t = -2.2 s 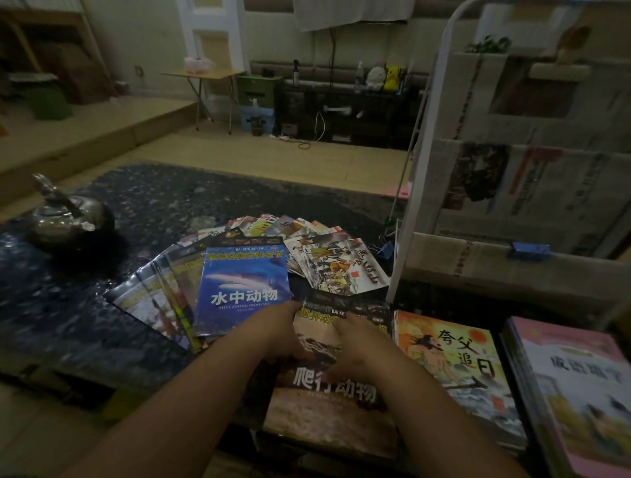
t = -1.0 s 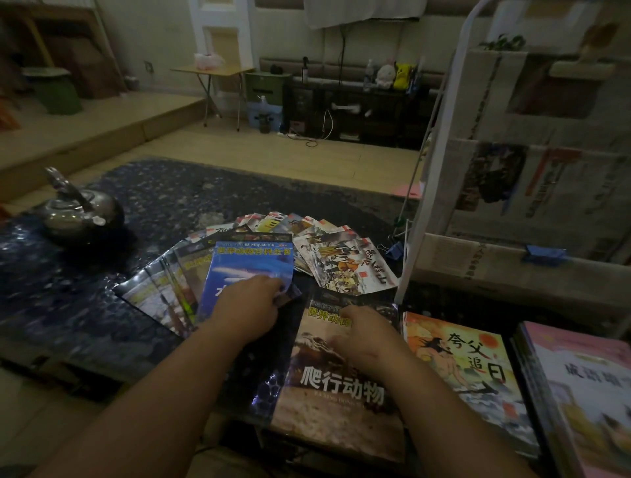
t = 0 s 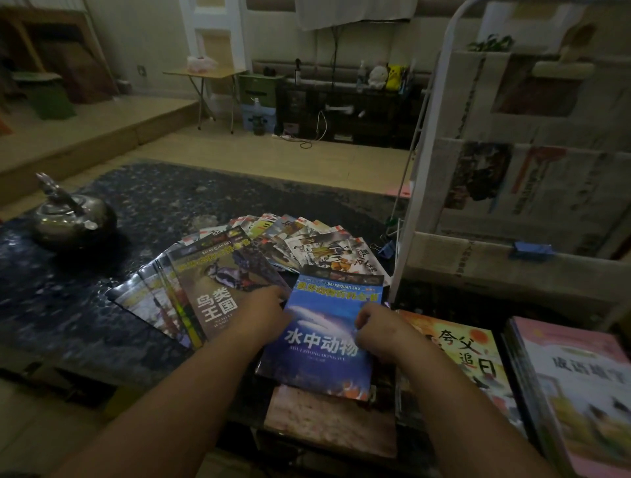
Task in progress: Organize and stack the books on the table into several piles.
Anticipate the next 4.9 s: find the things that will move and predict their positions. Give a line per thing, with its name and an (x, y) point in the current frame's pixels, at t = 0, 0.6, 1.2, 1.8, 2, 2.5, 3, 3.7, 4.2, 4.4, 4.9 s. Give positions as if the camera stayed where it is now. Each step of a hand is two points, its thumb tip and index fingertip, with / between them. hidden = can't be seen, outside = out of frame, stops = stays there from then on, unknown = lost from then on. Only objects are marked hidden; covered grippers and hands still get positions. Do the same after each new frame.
blue aquatic animals book: (326, 328) (329, 363) (334, 365) (335, 367) (335, 367) (335, 367) (335, 367) (335, 367) hidden hidden hidden
brown bird kingdom book: (226, 281) (226, 281) (226, 281) (226, 281) (227, 278) (251, 272) (311, 293) (315, 338) (332, 360) stops
left hand: (293, 310)/(286, 294) (297, 335)/(291, 326) (300, 345)/(291, 336) (284, 307)/(272, 290) (278, 314)/(253, 274) (289, 288)/(292, 284) (330, 330)/(340, 308) (286, 318)/(283, 288) (295, 332)/(296, 312) (299, 331)/(300, 306) (301, 329)/(300, 304)
right hand: (358, 335)/(355, 325) (319, 377)/(332, 315) (323, 370)/(336, 321) (315, 356)/(335, 321) (311, 346)/(331, 312) (326, 308)/(338, 286) (357, 304)/(348, 295) (335, 343)/(345, 325) (313, 374)/(330, 320) (317, 375)/(332, 318) (317, 375)/(338, 320)

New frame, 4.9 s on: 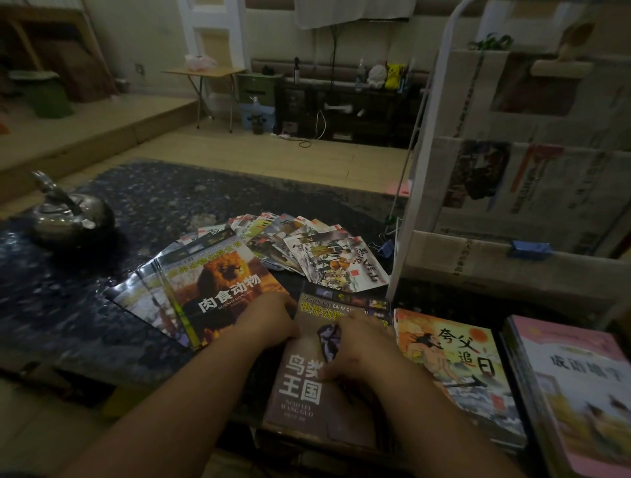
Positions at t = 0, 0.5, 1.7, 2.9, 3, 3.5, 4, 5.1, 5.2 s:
orange lion carnivores book: (220, 282) (218, 282) (314, 304) (333, 358) stops
green insect world book: hidden hidden (214, 283) (214, 283) (214, 283) (214, 283) (215, 279) (292, 281) (306, 288)
left hand: (299, 328)/(299, 303) (272, 309)/(258, 269) (336, 319)/(334, 316) (300, 336)/(297, 317) (302, 336)/(299, 316) (307, 336)/(298, 314) (265, 311)/(247, 273) (318, 306)/(318, 294) (332, 317)/(330, 306)
right hand: (315, 374)/(336, 319) (310, 346)/(331, 304) (355, 315)/(341, 298) (316, 377)/(330, 313) (315, 378)/(329, 317) (319, 378)/(333, 320) (308, 352)/(329, 304) (347, 282)/(340, 286) (348, 288)/(340, 288)

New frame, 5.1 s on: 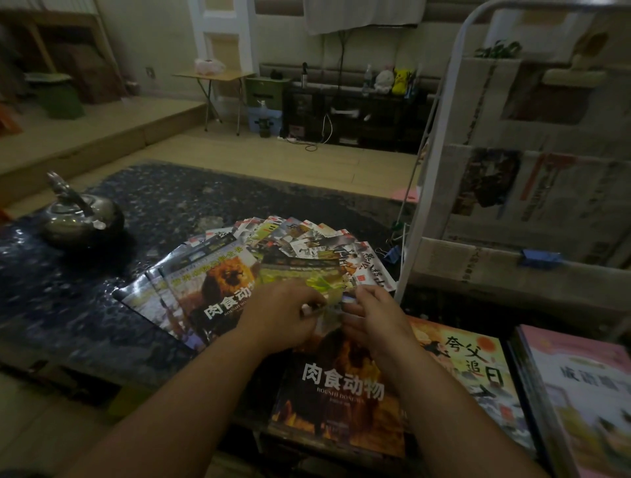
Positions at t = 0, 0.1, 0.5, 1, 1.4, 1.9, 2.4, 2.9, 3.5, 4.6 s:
green insect world book: (301, 286) (314, 293) (331, 323) (332, 355) (338, 365) stops
orange lion carnivores book: (221, 290) (221, 290) (221, 290) (221, 290) (221, 290) (221, 290) (221, 290) (223, 287) (233, 293) (325, 335)
left hand: (326, 312)/(326, 299) (340, 323)/(338, 312) (297, 298)/(296, 290) (296, 332)/(293, 296) (305, 338)/(305, 306) (309, 343)/(308, 306) (311, 341)/(310, 308) (272, 316)/(257, 277) (285, 288)/(281, 283) (287, 309)/(275, 293)
right hand: (355, 288)/(348, 291) (356, 294)/(347, 293) (368, 323)/(360, 313) (319, 363)/(338, 307) (318, 381)/(338, 314) (321, 377)/(341, 314) (321, 379)/(339, 319) (309, 347)/(334, 299) (322, 313)/(333, 293) (358, 325)/(362, 334)

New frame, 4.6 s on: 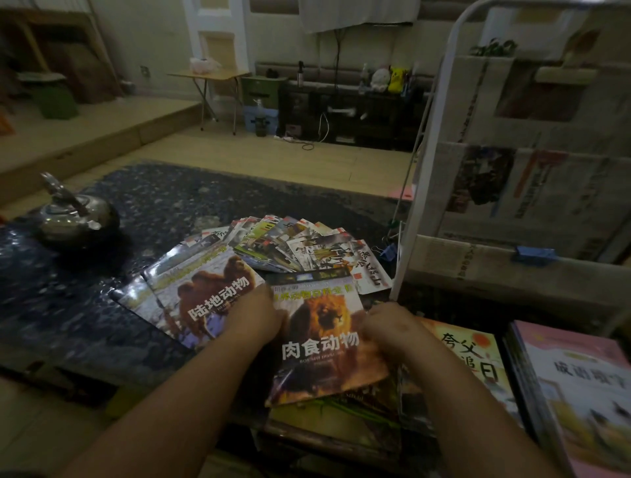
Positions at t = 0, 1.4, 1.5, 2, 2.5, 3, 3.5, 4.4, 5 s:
orange lion carnivores book: (320, 333) (339, 365) stops
camel land animals book: (204, 291) (204, 291) (204, 291) (205, 290) (207, 290) (212, 292) (212, 291) (221, 291) (221, 291)
left hand: (283, 308)/(271, 292) (298, 326)/(301, 305) (297, 326)/(301, 306) (275, 309)/(266, 283) (269, 298)/(248, 275) (274, 310)/(253, 283) (253, 298)/(251, 271) (281, 313)/(264, 285) (265, 303)/(268, 291)
right hand: (354, 323)/(358, 332) (317, 367)/(339, 313) (315, 365)/(336, 312) (314, 347)/(334, 314) (312, 339)/(333, 310) (313, 335)/(334, 305) (314, 332)/(334, 305) (320, 314)/(335, 290) (321, 314)/(335, 293)

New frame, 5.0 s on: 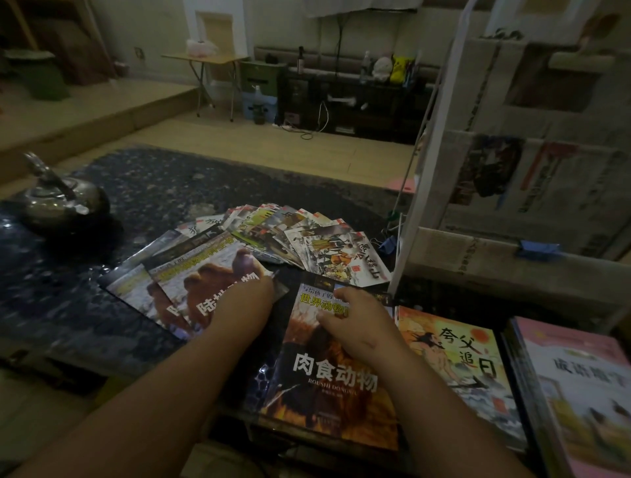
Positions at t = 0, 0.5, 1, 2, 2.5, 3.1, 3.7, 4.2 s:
camel land animals book: (212, 281) (218, 255) (223, 254) (231, 275) (208, 238) (316, 327) (328, 351) (335, 357)
left hand: (260, 293)/(264, 282) (232, 235)/(229, 223) (258, 241)/(266, 222) (211, 273)/(173, 273) (182, 252)/(159, 243) (283, 315)/(269, 299) (284, 302)/(280, 305) (294, 317)/(292, 314)
right hand: (318, 307)/(333, 285) (318, 300)/(331, 279) (323, 291)/(333, 280) (321, 294)/(332, 280) (328, 289)/(338, 277) (333, 310)/(347, 283) (314, 363)/(330, 311) (309, 352)/(331, 302)

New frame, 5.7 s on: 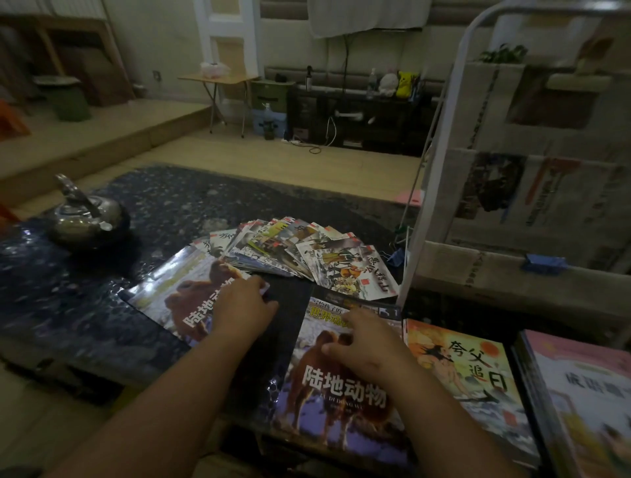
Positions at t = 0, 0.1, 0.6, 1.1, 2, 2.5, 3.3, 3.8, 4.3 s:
camel land animals book: (193, 294) (193, 294) (195, 297) (230, 276) (323, 323) (337, 362) (346, 372) stops
left hand: (277, 301)/(261, 286) (266, 303)/(243, 283) (244, 311)/(240, 287) (265, 261)/(264, 234) (282, 297)/(284, 288) (289, 323)/(296, 313) (300, 326)/(305, 325) (292, 338)/(302, 336) (310, 301)/(309, 301)
right hand: (321, 343)/(341, 309) (318, 340)/(338, 307) (316, 334)/(335, 304) (331, 310)/(342, 295) (365, 339)/(359, 330) (342, 358)/(354, 327) (319, 382)/(340, 320) (322, 383)/(345, 314) (329, 342)/(347, 323)

